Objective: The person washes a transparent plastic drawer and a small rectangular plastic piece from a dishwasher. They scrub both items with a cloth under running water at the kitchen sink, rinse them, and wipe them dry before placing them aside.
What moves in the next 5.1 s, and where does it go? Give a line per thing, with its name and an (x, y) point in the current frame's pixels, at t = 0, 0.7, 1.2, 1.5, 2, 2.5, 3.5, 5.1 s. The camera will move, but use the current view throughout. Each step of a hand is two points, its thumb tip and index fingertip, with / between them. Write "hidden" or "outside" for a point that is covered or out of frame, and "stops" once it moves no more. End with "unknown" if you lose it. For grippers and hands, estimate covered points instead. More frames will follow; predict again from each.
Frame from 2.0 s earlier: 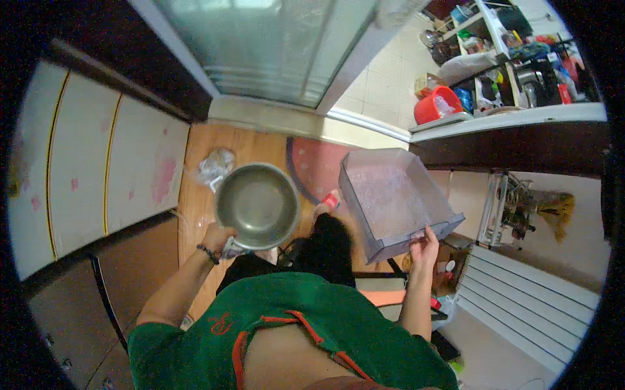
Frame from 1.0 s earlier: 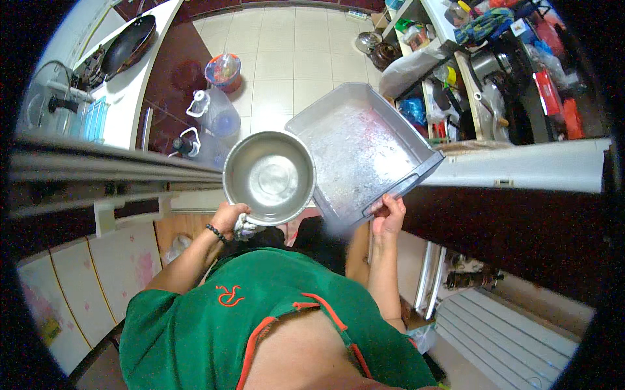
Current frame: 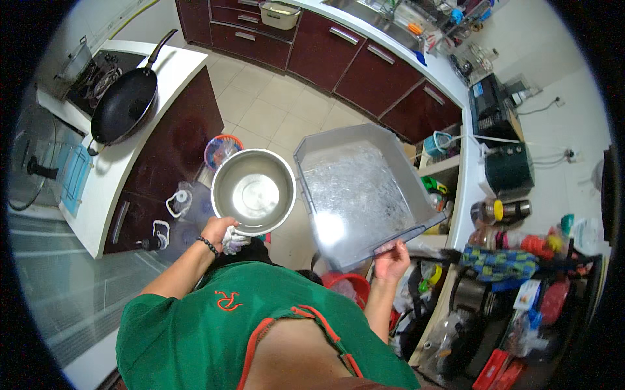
transparent plastic drawer: (363, 195) (386, 36) (368, 4) (365, 6) (364, 10) (364, 11) (367, 7) (350, 21)
round steel bowl: (253, 192) (280, 57) (297, 19) (300, 4) outside outside outside outside
white and purple cloth: (234, 240) (267, 97) (285, 44) (291, 24) (292, 12) (287, 10) (357, 1) (342, 17)
left hand: (236, 222)/(239, 220) (267, 82)/(268, 85) (285, 34)/(286, 38) (291, 15)/(291, 18) (290, 6)/(291, 8) (285, 1)/(284, 5) outside (344, 22)/(345, 18)
right hand: (399, 243)/(398, 243) (420, 75)/(419, 74) (400, 29)/(395, 31) (392, 27)/(391, 30) (395, 27)/(394, 28) (396, 24)/(403, 27) (379, 13)/(381, 15) (380, 18)/(381, 15)

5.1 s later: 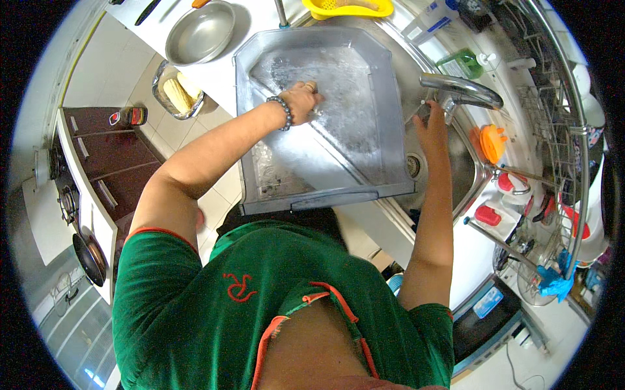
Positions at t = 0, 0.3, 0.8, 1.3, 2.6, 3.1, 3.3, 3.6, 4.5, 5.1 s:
transparent plastic drawer: (322, 122) (323, 120) (325, 123) (325, 123) (325, 120) (319, 109) (320, 108) (314, 105) (322, 114) (326, 114)
white and purple cloth: (312, 97) (315, 98) (363, 93) (355, 102) (360, 96) (306, 109) (339, 69) (297, 128) (285, 107) (368, 80)
left hand: (309, 117)/(323, 98) (311, 111)/(322, 96) (383, 79)/(373, 77) (378, 84)/(365, 81) (265, 70)/(253, 38) (250, 83)/(242, 55) (255, 79)/(250, 51) (256, 79)/(252, 50) (264, 73)/(262, 46) (264, 72)/(260, 46)
right hand: (417, 115)/(428, 101) (417, 120)/(428, 103) (398, 87)/(393, 84) (422, 64)/(412, 73) (367, 116)/(369, 99) (319, 131)/(304, 109) (332, 97)/(331, 74) (305, 134)/(292, 117) (290, 116)/(284, 108) (370, 91)/(365, 82)

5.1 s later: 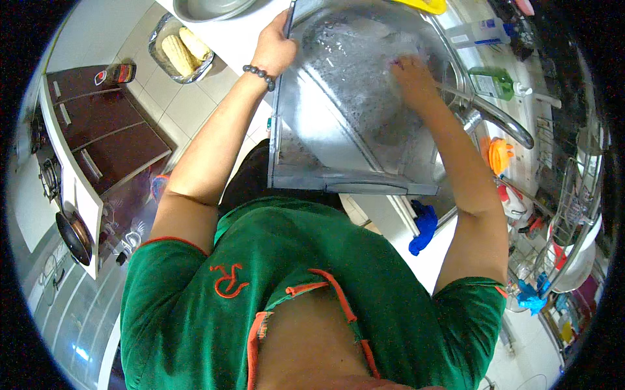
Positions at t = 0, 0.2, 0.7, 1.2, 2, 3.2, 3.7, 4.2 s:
white and purple cloth: (400, 70) (405, 100) (367, 103) (382, 60) (390, 61) (372, 49) (336, 21) (291, 97)
right hand: (399, 82)/(395, 70) (403, 128)/(400, 122) (382, 109)/(379, 91) (391, 75)/(396, 59) (454, 112)/(457, 105) (364, 68)/(371, 47) (324, 26)/(347, 16) (281, 111)/(281, 88)

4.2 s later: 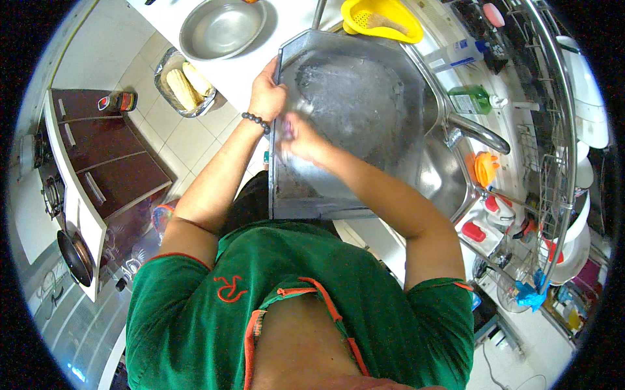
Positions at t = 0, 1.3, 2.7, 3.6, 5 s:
transparent plastic drawer: (347, 127) (349, 127) (345, 126) (348, 167) (374, 129)
white and purple cloth: (287, 132) (384, 93) (405, 116) hidden hidden
left hand: (282, 87)/(283, 57) (279, 86)/(278, 56) (280, 81)/(279, 54) (320, 51)/(315, 62) outside
right hand: (278, 145)/(277, 123) (387, 107)/(386, 89) (399, 111)/(405, 108) (404, 169)/(397, 155) unknown

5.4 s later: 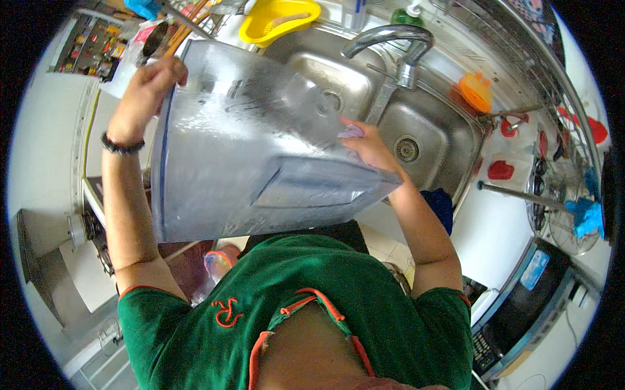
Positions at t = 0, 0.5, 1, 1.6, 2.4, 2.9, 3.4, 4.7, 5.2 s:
transparent plastic drawer: (264, 146) (276, 135) (276, 135) (288, 122) (288, 121) (288, 121) (289, 121) (277, 129) (269, 132)
white and purple cloth: (352, 132) (355, 133) (389, 82) (387, 87) (383, 96) (390, 88) (389, 85) (305, 77) (245, 109)
chrome faucet with lever: (402, 46) (402, 46) (404, 49) (404, 50) (400, 52) (403, 52) (403, 51) (371, 51) (371, 51)
left hand: (179, 64)/(183, 77) (213, 148)/(213, 144) (218, 149)/(210, 140) (224, 134)/(217, 119) (228, 134)/(219, 120) (228, 134)/(219, 120) (228, 135)/(220, 119) (233, 151)/(218, 129) (234, 155)/(218, 136)
right hand: (346, 141)/(347, 117) (355, 134)/(355, 102) (383, 83)/(393, 60) (386, 91)/(384, 71) (387, 98)/(380, 74) (388, 89)/(389, 76) (387, 87)/(389, 78) (313, 105)/(307, 80) (253, 119)/(243, 111)

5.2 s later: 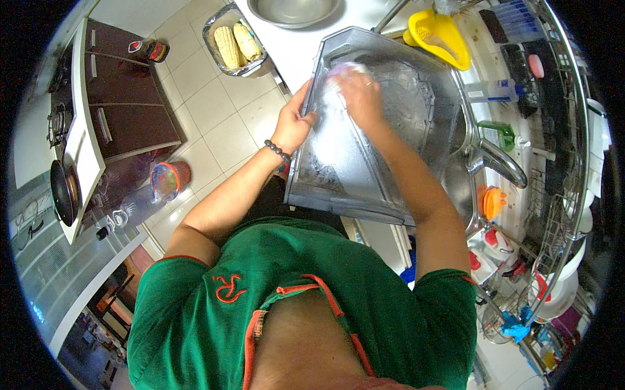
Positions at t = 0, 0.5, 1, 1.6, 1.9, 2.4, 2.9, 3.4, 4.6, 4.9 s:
transparent plastic drawer: (371, 127) (376, 127) (377, 128) (378, 132) (378, 129) (373, 128) (376, 125) (374, 125) (382, 134) (382, 134)
white and purple cloth: (346, 74) (309, 157) (310, 162) (400, 199) (424, 116) (430, 108) (347, 60) (372, 88) (388, 114) (387, 97)
left hand: (316, 114)/(312, 81) (323, 104)/(316, 84) (322, 105)/(313, 84) (314, 114)/(315, 79) (311, 111)/(312, 78) (308, 112)/(312, 78) (308, 111)/(312, 77) (308, 111)/(310, 75) (403, 108)/(407, 98) (399, 101)/(401, 102)
right hand: (344, 89)/(342, 74) (304, 141)/(304, 132) (301, 147)/(301, 135) (409, 204)/(410, 198) (430, 104)/(430, 98) (428, 107)/(431, 102) (343, 68)/(346, 54) (361, 125)/(358, 100) (383, 132)/(402, 107) (407, 140)/(432, 128)

